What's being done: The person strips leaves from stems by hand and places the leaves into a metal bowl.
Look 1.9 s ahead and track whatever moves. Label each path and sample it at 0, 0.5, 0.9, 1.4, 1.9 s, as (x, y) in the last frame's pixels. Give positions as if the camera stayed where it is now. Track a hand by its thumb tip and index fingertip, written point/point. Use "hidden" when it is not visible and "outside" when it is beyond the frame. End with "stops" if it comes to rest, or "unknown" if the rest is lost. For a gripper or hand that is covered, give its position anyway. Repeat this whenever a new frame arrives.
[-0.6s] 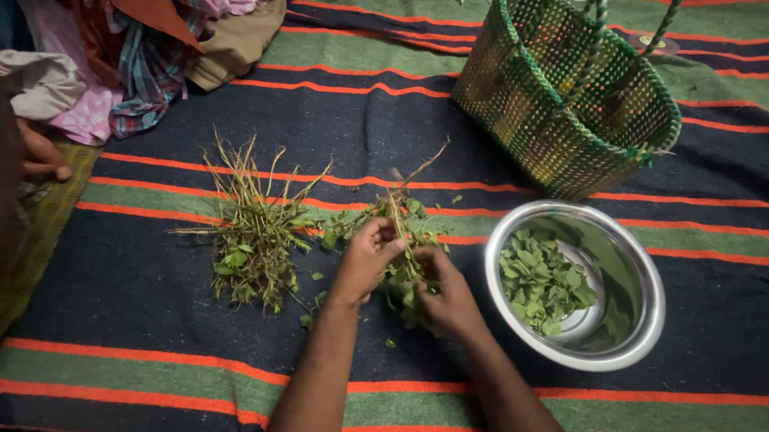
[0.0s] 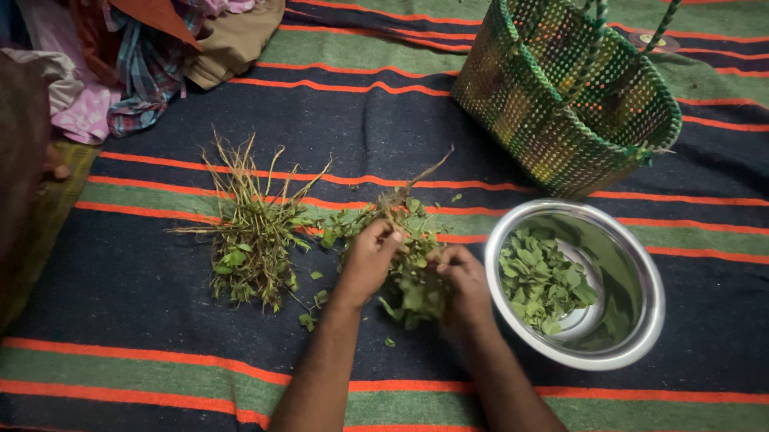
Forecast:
left hand: (402, 238)/(406, 236) (397, 231)/(386, 209) (405, 241)/(403, 235) (366, 225)/(371, 222) (376, 226)/(383, 222)
right hand: (439, 271)/(439, 266) (452, 254)/(457, 251) (424, 277)/(430, 236) (454, 252)/(461, 230) (453, 249)/(459, 228)

